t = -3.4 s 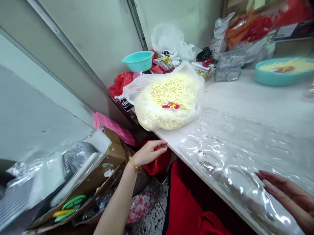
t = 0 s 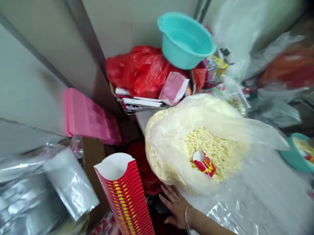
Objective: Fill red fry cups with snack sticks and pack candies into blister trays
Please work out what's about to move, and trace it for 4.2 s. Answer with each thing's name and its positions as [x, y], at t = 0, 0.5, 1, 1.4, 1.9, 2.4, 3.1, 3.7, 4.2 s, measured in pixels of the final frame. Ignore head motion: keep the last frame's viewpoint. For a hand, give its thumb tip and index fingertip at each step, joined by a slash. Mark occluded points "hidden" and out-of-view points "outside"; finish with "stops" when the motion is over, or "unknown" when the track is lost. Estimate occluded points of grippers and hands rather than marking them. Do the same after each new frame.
long stack of red fry cups: [170, 186] [220, 185] [226, 121] [225, 125] stops
short stack of red fry cups: [204, 164] [204, 164] [204, 164] [200, 158] [197, 146] hidden hidden hidden hidden
red fry cup: hidden hidden hidden hidden [215, 162] [220, 159] [217, 155] [221, 158] [224, 160]
right hand: [168, 229]/[158, 199] [248, 162]/[267, 161] [271, 168]/[275, 162] [206, 167]/[214, 153] [206, 165]/[217, 151] [214, 163]/[227, 151] [212, 157]/[219, 145] [217, 163]/[221, 151] [218, 165]/[230, 153]

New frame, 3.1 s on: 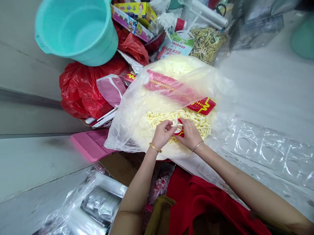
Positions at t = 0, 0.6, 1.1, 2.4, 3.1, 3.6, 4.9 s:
red fry cup: [179, 129] [182, 130] [186, 130] [194, 129] [185, 131] [189, 133] [256, 152]
left hand: [177, 127]/[173, 127] [182, 133]/[184, 136] [167, 116]/[167, 118] [173, 112]/[172, 115] [183, 132]/[180, 128] [183, 124]/[183, 125] [254, 161]/[255, 160]
right hand: [176, 133]/[178, 119] [181, 136]/[180, 124] [183, 137]/[190, 120] [189, 136]/[197, 120] [182, 137]/[186, 122] [188, 140]/[193, 125] [251, 156]/[255, 146]

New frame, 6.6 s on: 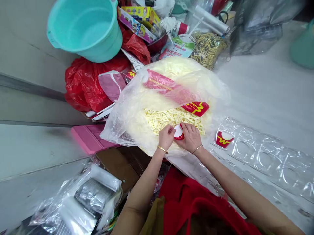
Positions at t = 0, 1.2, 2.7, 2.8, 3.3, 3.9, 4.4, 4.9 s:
short stack of red fry cups: [179, 133] [188, 127] stops
red fry cup: hidden [174, 142] [174, 139] [174, 142] [174, 137] [172, 135] [179, 138] [182, 133]
left hand: [175, 130]/[174, 132] [149, 129]/[150, 126] [171, 137]/[172, 138] [174, 140]/[175, 143] [156, 123]/[158, 122] [171, 133]/[169, 134] [177, 138]/[179, 141] [171, 122]/[170, 124]
right hand: [176, 138]/[181, 123] [170, 149]/[175, 131] [171, 142]/[171, 129] [172, 144]/[170, 131] [172, 144]/[177, 128] [168, 140]/[172, 125] [175, 142]/[177, 128] [179, 139]/[185, 124]

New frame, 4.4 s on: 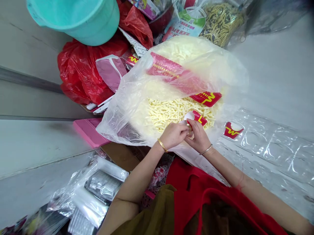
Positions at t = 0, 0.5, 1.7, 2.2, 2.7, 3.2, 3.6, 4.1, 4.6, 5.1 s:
short stack of red fry cups: [197, 118] [197, 118] [197, 118] [197, 118] [197, 118] [197, 118] [197, 118] [200, 120] [191, 121] [198, 120]
red fry cup: [189, 130] [192, 125] [195, 126] [231, 136] [273, 152] [263, 137] [254, 138] [253, 141] stops
left hand: [187, 129]/[188, 133] [178, 113]/[177, 115] [193, 128]/[192, 129] [237, 146]/[236, 142] [277, 164]/[279, 158] [265, 138]/[264, 141] [258, 139]/[256, 139] [206, 119]/[202, 114] [180, 118]/[179, 120] [159, 121]/[164, 116]
right hand: [184, 134]/[187, 119] [188, 131]/[195, 115] [190, 132]/[194, 116] [228, 141]/[235, 128] [271, 155]/[279, 145] [260, 148]/[274, 145] [254, 145]/[255, 139] [236, 140]/[236, 132] [190, 129]/[197, 115] [182, 139]/[189, 120]

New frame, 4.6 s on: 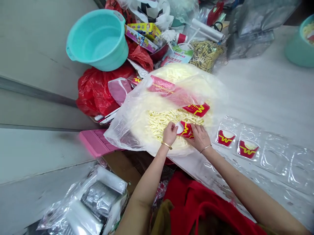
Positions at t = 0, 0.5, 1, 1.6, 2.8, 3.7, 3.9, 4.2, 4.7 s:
left hand: [176, 126]/[175, 128] [157, 129]/[161, 125] [161, 124]/[161, 123] [176, 133]/[177, 132] [167, 125]/[165, 126] [182, 137]/[182, 140] [174, 126]/[175, 123] [167, 117]/[168, 117] [169, 125]/[165, 128]
right hand: [185, 136]/[191, 123] [177, 145]/[182, 128] [177, 143]/[184, 126] [176, 143]/[179, 128] [173, 140]/[178, 125] [179, 142]/[179, 128] [180, 140]/[184, 125] [181, 140]/[187, 124] [177, 139]/[182, 124]

